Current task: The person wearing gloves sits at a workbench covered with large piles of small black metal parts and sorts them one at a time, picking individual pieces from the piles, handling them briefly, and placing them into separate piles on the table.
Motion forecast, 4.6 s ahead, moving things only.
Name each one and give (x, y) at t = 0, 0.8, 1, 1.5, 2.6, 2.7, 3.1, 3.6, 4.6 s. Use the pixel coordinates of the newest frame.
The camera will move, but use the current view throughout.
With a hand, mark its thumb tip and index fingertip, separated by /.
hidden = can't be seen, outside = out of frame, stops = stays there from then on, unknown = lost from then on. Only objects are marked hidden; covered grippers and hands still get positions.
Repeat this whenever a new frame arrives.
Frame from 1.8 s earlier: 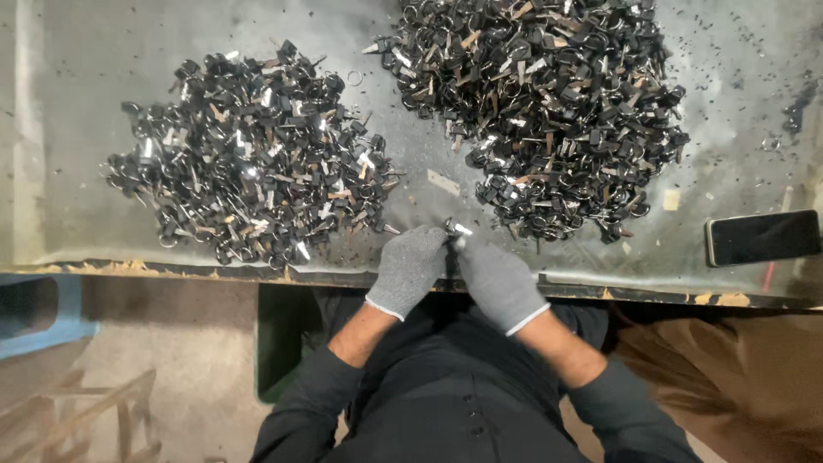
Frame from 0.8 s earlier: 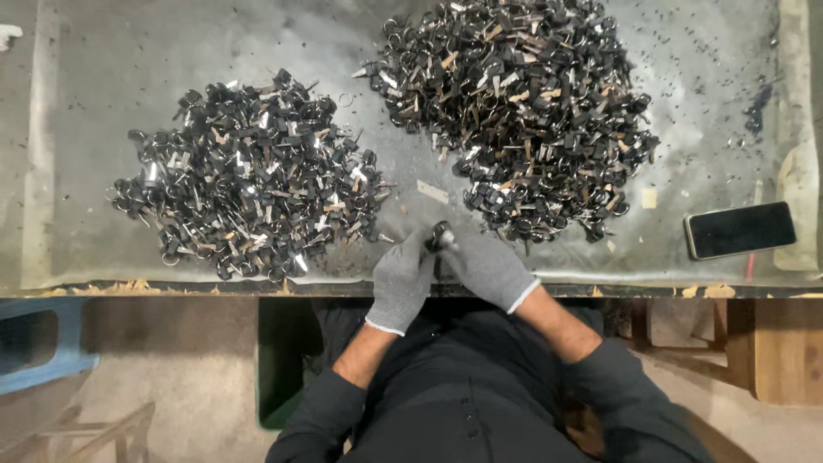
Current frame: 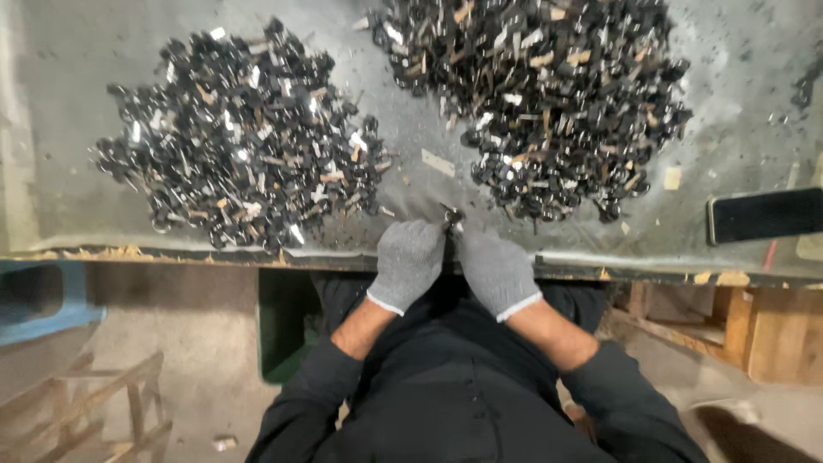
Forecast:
small metal lock cylinder: (458, 229) (445, 249) (481, 224) (455, 221) (463, 222) (459, 220) (451, 222) (458, 228) (476, 230)
black-headed keys on a ring: (451, 216) (449, 208) (443, 202) (450, 210) (451, 204) (452, 204) (452, 197) (454, 211) (368, 203)
left hand: (439, 237)/(437, 236) (454, 214)/(458, 207) (447, 224)/(439, 208) (441, 222)/(436, 218) (443, 228)/(442, 220) (443, 226)/(442, 218) (434, 231)/(445, 206) (440, 234)/(435, 235) (466, 193)/(463, 177)
right hand: (473, 236)/(482, 210) (447, 261)/(458, 248) (476, 236)/(487, 225) (470, 234)/(471, 226) (460, 232)/(467, 217) (466, 226)/(475, 221) (464, 232)/(467, 228) (472, 236)/(471, 227) (468, 248)/(469, 221)

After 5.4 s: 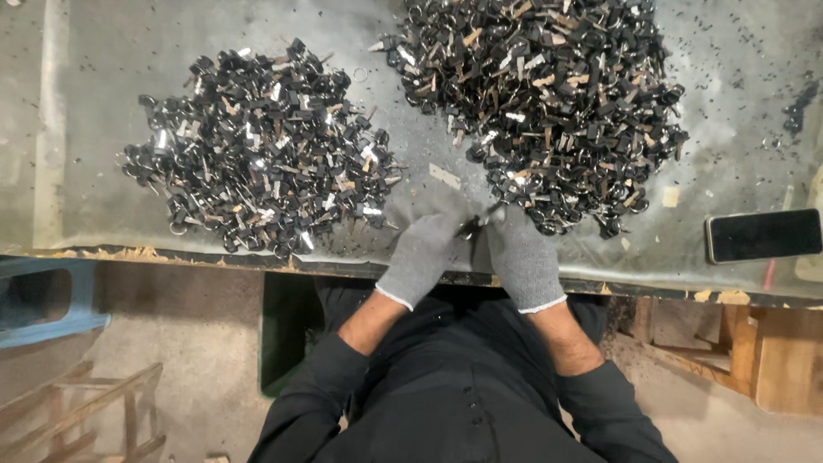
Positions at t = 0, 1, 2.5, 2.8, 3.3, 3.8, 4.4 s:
small metal lock cylinder: (496, 216) (467, 235) (469, 245) (470, 235) (447, 261) (471, 237) (462, 226)
black-headed keys on a ring: (473, 225) (467, 220) (465, 224) (465, 217) stops
left hand: (448, 233)/(462, 212) (453, 238)/(453, 223) (448, 241)/(442, 240) (449, 245)/(445, 243) (466, 239)/(477, 212) (452, 232)/(453, 220) (445, 235)/(451, 222)
right hand: (490, 223)/(503, 218) (478, 245)/(484, 238) (480, 253)/(482, 242) (461, 248)/(471, 239) (453, 276)/(462, 262) (466, 250)/(480, 236) (475, 241)/(477, 216)

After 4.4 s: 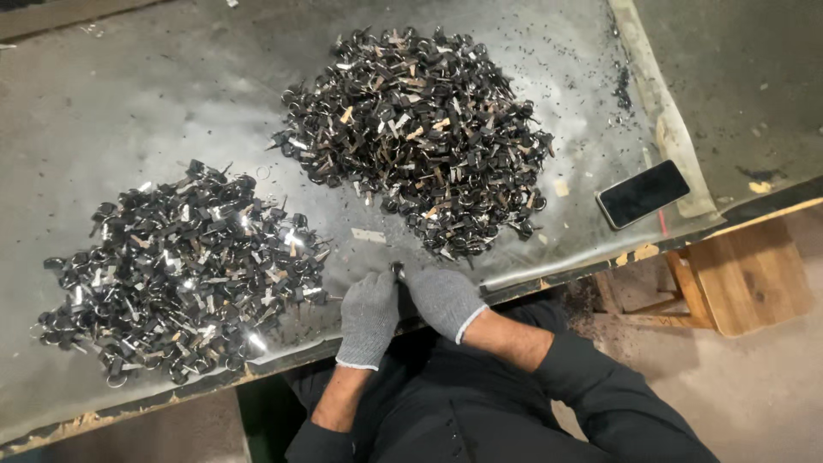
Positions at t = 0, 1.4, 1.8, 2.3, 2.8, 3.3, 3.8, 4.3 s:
small metal lock cylinder: (401, 274) (414, 270) (406, 282) (418, 270) (435, 294) (408, 281) stops
black-headed keys on a ring: hidden hidden hidden hidden (405, 300) (401, 263) (400, 267) (402, 259)
left hand: (388, 288)/(390, 274) (392, 290)/(389, 291) (395, 296)/(392, 300) (381, 228)/(371, 207) (413, 306)/(408, 287) (394, 288)/(390, 282) stops
right hand: (417, 283)/(411, 260) (416, 289)/(418, 278) (402, 307)/(406, 296) (416, 281)/(417, 245) (421, 311)/(420, 290) (410, 297)/(416, 263) (427, 285)/(428, 274) (414, 285)/(414, 275)

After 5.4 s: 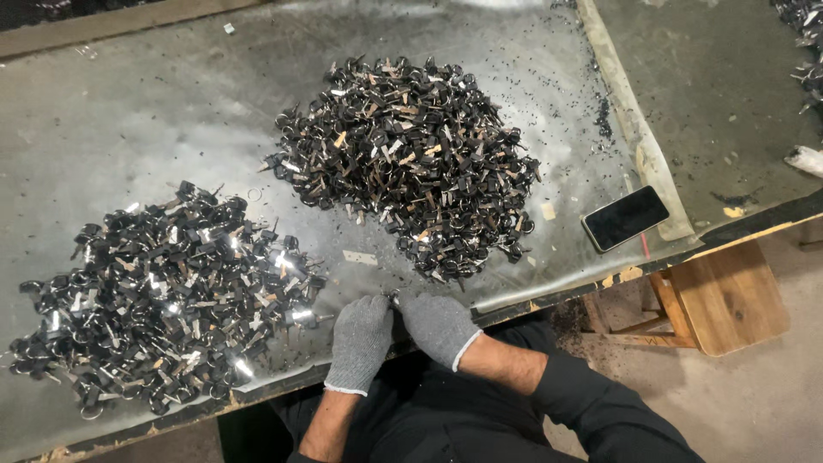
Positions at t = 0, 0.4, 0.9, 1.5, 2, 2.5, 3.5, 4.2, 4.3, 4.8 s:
right hand: (411, 310)/(408, 300) (401, 309)/(409, 297) (410, 296)/(401, 280) (418, 304)/(417, 292) (410, 309)/(407, 289) (405, 304)/(414, 286) (415, 314)/(414, 305) (414, 314)/(419, 303) (406, 319)/(408, 297) (406, 308)/(408, 307)

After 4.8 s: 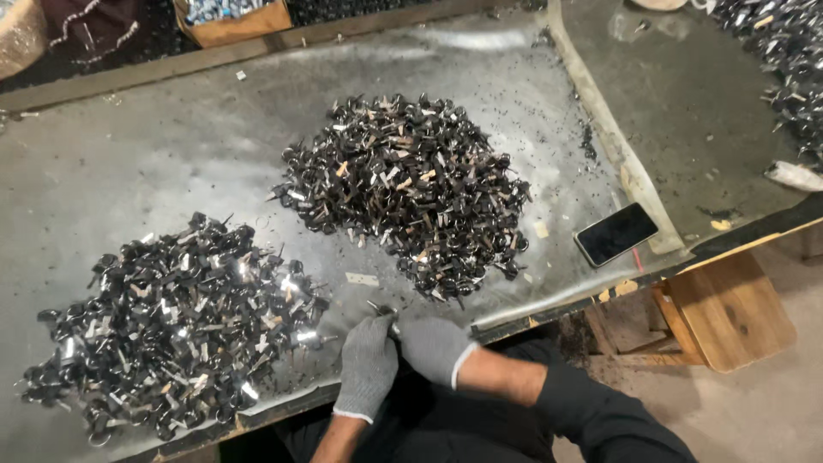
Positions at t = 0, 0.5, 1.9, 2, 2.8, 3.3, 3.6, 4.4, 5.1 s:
small metal lock cylinder: (395, 329) (409, 331) (403, 323) (400, 324) (403, 323) (404, 306) (393, 318) (393, 325) (395, 319)
black-headed keys on a ring: (385, 313) (399, 323) (397, 318) (392, 318) (394, 319) (384, 316) (384, 309) stops
left hand: (385, 338)/(390, 317) (391, 339)/(380, 341) (385, 338)/(386, 327) (382, 340)/(386, 328) (387, 339)/(387, 324) (381, 335)/(376, 318) (384, 331)/(380, 320) stops
right hand: (408, 331)/(410, 331) (419, 337)/(417, 321) (420, 334)/(417, 323) (414, 337)/(416, 326) (405, 342)/(409, 326) (404, 321)/(413, 309) (408, 327)/(405, 304) (400, 335)/(403, 328) (401, 331)/(383, 295)

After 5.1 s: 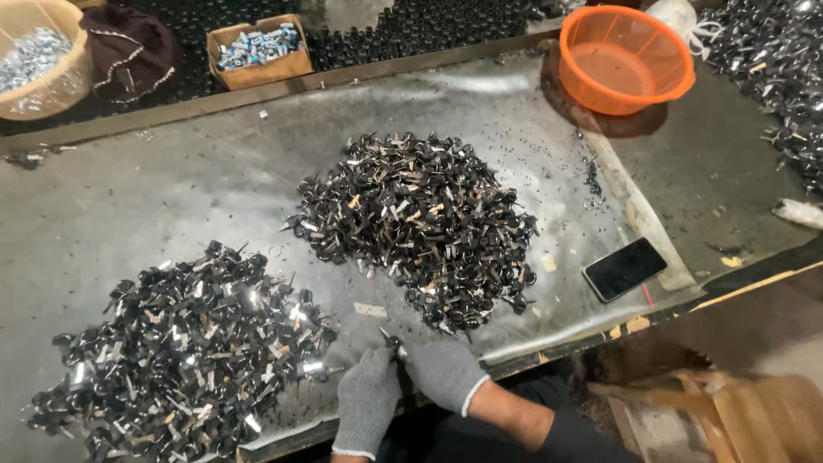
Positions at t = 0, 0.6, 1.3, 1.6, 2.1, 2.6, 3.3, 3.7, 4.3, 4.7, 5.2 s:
small metal lock cylinder: (403, 351) (402, 352) (398, 363) (390, 359) (393, 359) (393, 353) (402, 362) (407, 361) (402, 365) (396, 367) (402, 363)
black-headed keys on a ring: (391, 341) (388, 343) (389, 345) (387, 342) (390, 336) (389, 335) (394, 352) (400, 355) (384, 354) stops
left hand: (390, 363)/(389, 354) (389, 365)/(387, 355) (386, 365)/(382, 338) (379, 372)/(381, 345) (382, 371)/(384, 346) (379, 370)/(381, 349) (392, 375)/(391, 366) (390, 375)/(391, 371) (378, 369)/(373, 370) (381, 377)/(380, 371) (376, 372)/(375, 370)
right hand: (408, 364)/(391, 326) (407, 368)/(410, 351) (411, 366)/(406, 355) (400, 376)/(403, 371) (406, 362)/(403, 351) (391, 367)/(395, 355) (400, 389)/(406, 389) (420, 366)/(423, 356) (399, 379)/(412, 368) (403, 372)/(413, 369) (401, 380)/(410, 375)

